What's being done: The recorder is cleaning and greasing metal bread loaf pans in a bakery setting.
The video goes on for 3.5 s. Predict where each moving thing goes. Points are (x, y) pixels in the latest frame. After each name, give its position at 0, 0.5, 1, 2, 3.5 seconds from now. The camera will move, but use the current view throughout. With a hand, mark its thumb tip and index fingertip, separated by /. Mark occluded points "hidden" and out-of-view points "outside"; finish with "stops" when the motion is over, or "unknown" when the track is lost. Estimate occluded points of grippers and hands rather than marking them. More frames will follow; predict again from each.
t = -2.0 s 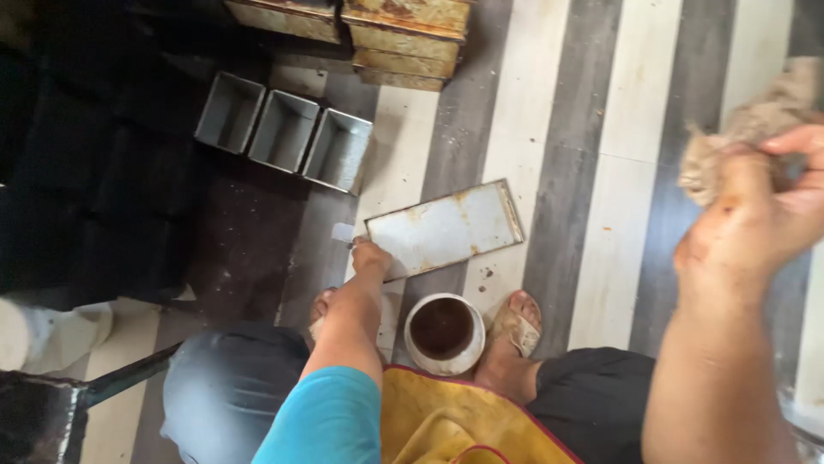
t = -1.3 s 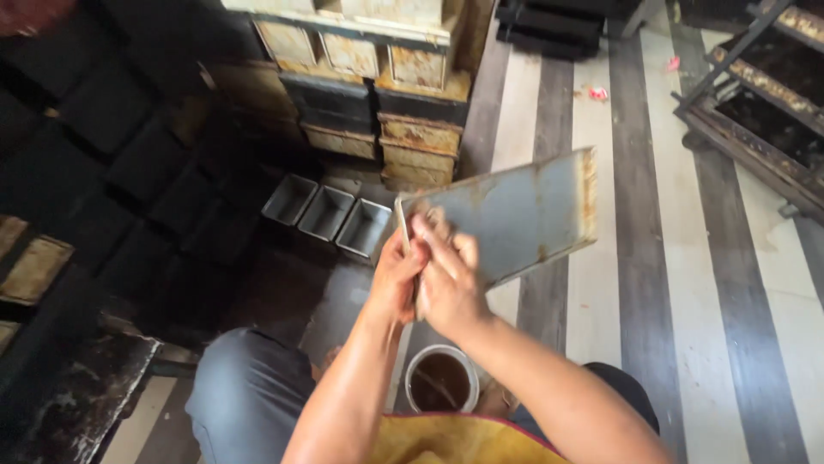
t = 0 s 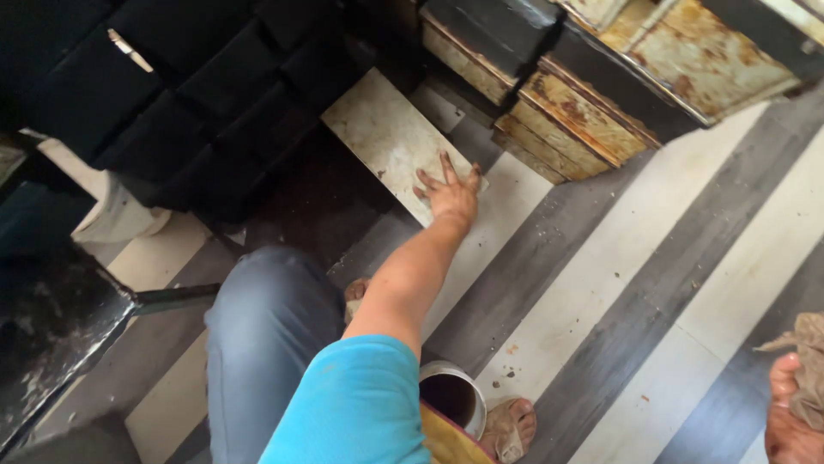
brown greasing rag: (805, 361) (796, 344) (788, 329) (461, 183) (776, 371)
flat stained metal pan lid: (399, 144) (392, 130) (396, 149) (395, 160) (448, 167)
left hand: (465, 194)/(478, 162) (468, 187)/(472, 148) (469, 144)/(456, 139) (379, 176)/(398, 143) outside

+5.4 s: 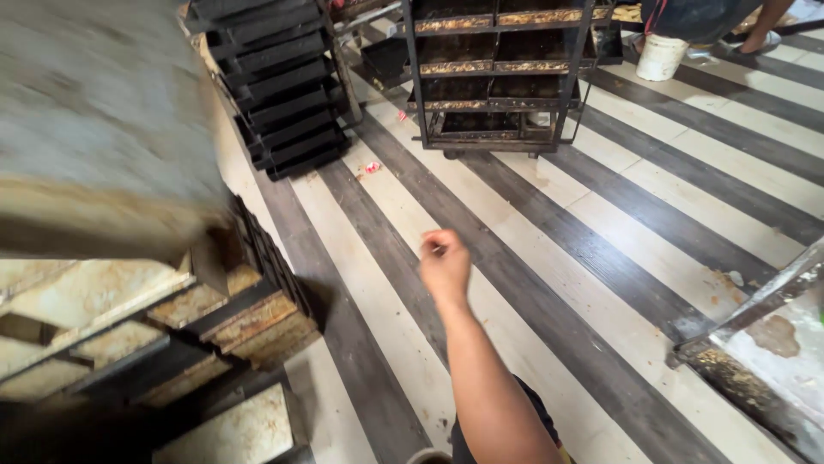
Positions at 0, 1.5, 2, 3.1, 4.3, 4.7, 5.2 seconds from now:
brown greasing rag: (438, 250) (421, 275) (425, 278) (420, 277) (425, 269) (401, 292) (387, 380)
three-compartment metal loaf pan: (103, 142) (334, 382) (340, 378) (336, 378) (332, 381) (325, 365) (278, 287)
flat stained metal pan lid: hidden (376, 377) (389, 362) (401, 386) stops
left hand: (47, 46)/(62, 46) (352, 394)/(341, 381) (363, 401)/(357, 386) (370, 392)/(362, 382) (343, 406)/(322, 388) (338, 387)/(320, 360) (278, 374)/(236, 331)
right hand: (425, 241)/(424, 238) (414, 257)/(416, 252) (414, 262)/(414, 258) (409, 262)/(410, 256) (416, 254)/(417, 248) (388, 276)/(387, 269) (348, 354)/(349, 356)

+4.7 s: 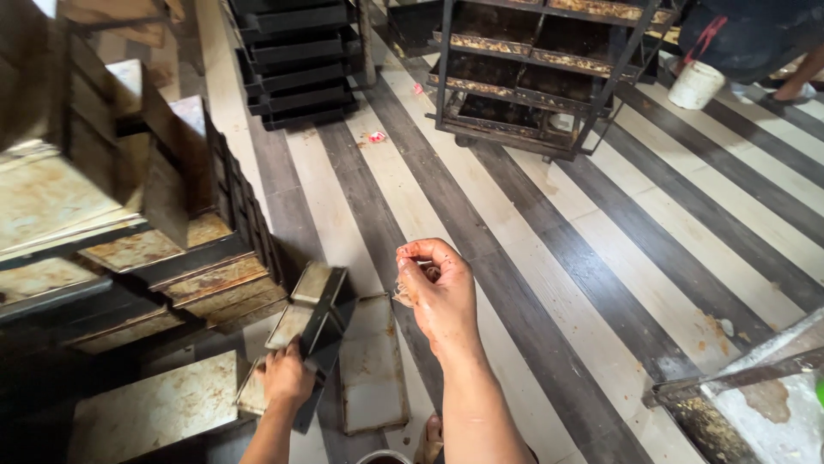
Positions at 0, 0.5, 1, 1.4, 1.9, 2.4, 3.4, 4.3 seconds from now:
brown greasing rag: (412, 282) (379, 380) (358, 372) (333, 409) hidden hidden hidden (343, 372)
three-compartment metal loaf pan: (299, 342) (269, 255) (341, 289) (305, 335) outside outside outside (315, 452)
left hand: (310, 368)/(294, 336) (253, 359)/(209, 302) (318, 441)/(212, 376) (269, 404)/(213, 377) outside outside outside (256, 398)/(266, 422)
right hand: (399, 262)/(400, 253) (339, 345)/(338, 345) (354, 326)/(346, 320) (327, 358)/(330, 334) (396, 451)/(387, 443) outside outside (344, 383)/(331, 378)

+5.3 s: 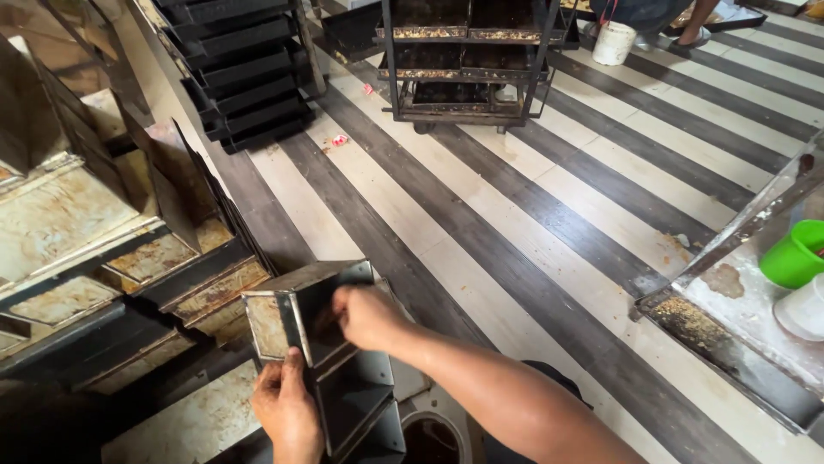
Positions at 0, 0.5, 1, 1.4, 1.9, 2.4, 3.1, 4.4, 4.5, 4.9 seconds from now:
brown greasing rag: (337, 307) hidden hidden hidden hidden (346, 284) (360, 289) hidden hidden hidden
three-compartment metal loaf pan: (337, 384) (359, 405) (363, 399) (367, 392) (374, 396) (375, 389) (342, 388) (343, 373) (345, 371) (333, 372)
left hand: (292, 351)/(302, 382) (318, 368)/(319, 386) (320, 366)/(324, 381) (336, 357)/(329, 388) (319, 348)/(339, 360) (311, 334)/(332, 357) (302, 339)/(308, 380) (262, 363)/(283, 357) (265, 360)/(286, 360) (231, 365)/(264, 352)
right hand: (336, 328)/(327, 323) (331, 323)/(326, 309) (355, 337)/(355, 331) (348, 333)/(343, 319) (318, 335)/(312, 321) (340, 313)/(321, 304) (376, 322)/(357, 299) (345, 388)/(343, 378) (350, 382)/(345, 371) (332, 388)/(316, 370)

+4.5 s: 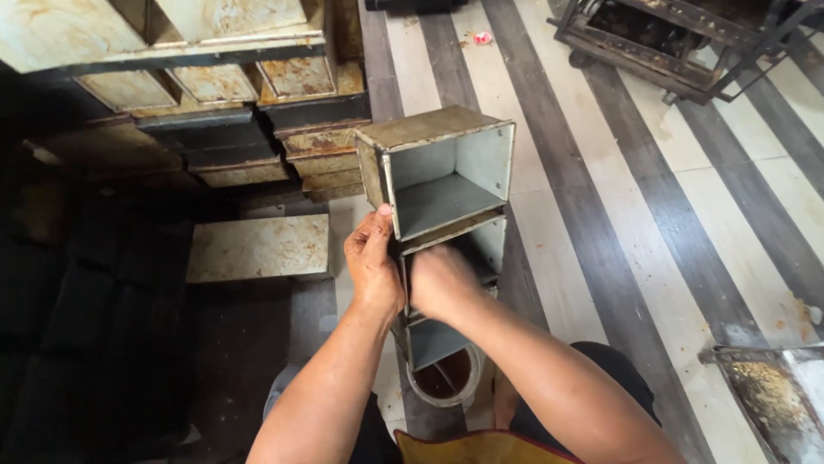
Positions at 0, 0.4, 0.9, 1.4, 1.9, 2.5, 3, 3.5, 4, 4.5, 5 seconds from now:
brown greasing rag: hidden hidden hidden (418, 257) hidden hidden (432, 208) (411, 317) (424, 286) (433, 262) hidden
three-compartment metal loaf pan: (444, 258) (436, 254) (446, 256) (454, 262) (442, 251) (437, 252) (388, 250) (414, 235) (391, 214) (366, 196) (404, 203)
left hand: (381, 213)/(396, 223) (355, 202)/(382, 205) (367, 204)/(391, 204) (372, 207)/(394, 201) (366, 209)/(398, 219) (388, 209)/(391, 243) (340, 202)/(348, 237) (370, 260)/(307, 188) (357, 253)/(305, 197) (350, 235)/(290, 199) (369, 235)/(322, 188)
right hand: (431, 272)/(429, 261) (419, 268)/(409, 247) (428, 280)/(422, 270) (413, 269)/(408, 250) (421, 252)/(414, 250) (430, 269)/(430, 261) (466, 252)/(439, 218) (424, 307)/(415, 263) (420, 302)/(418, 290) (444, 293)/(436, 286) (438, 277)/(437, 269)

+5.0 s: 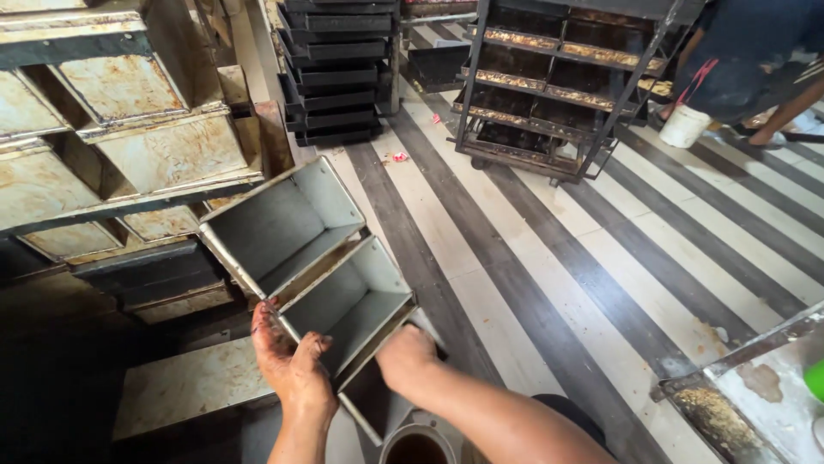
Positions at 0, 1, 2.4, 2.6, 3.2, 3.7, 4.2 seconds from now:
brown greasing rag: hidden hidden (403, 360) (397, 334) (438, 365) (455, 379) (451, 375)
three-compartment metal loaf pan: (345, 303) (344, 300) (356, 323) (326, 318) outside outside outside
flat stained metal pan lid: (399, 343) (399, 343) (399, 343) (399, 343) (399, 343) (399, 343) (390, 360)
left hand: (316, 339)/(267, 302) (324, 339)/(282, 296) (338, 346)/(286, 319) (304, 356)/(247, 335) outside outside outside
right hand: (389, 370)/(388, 363) (386, 408)/(377, 395) (408, 383)/(409, 372) (422, 366)/(402, 347) unknown

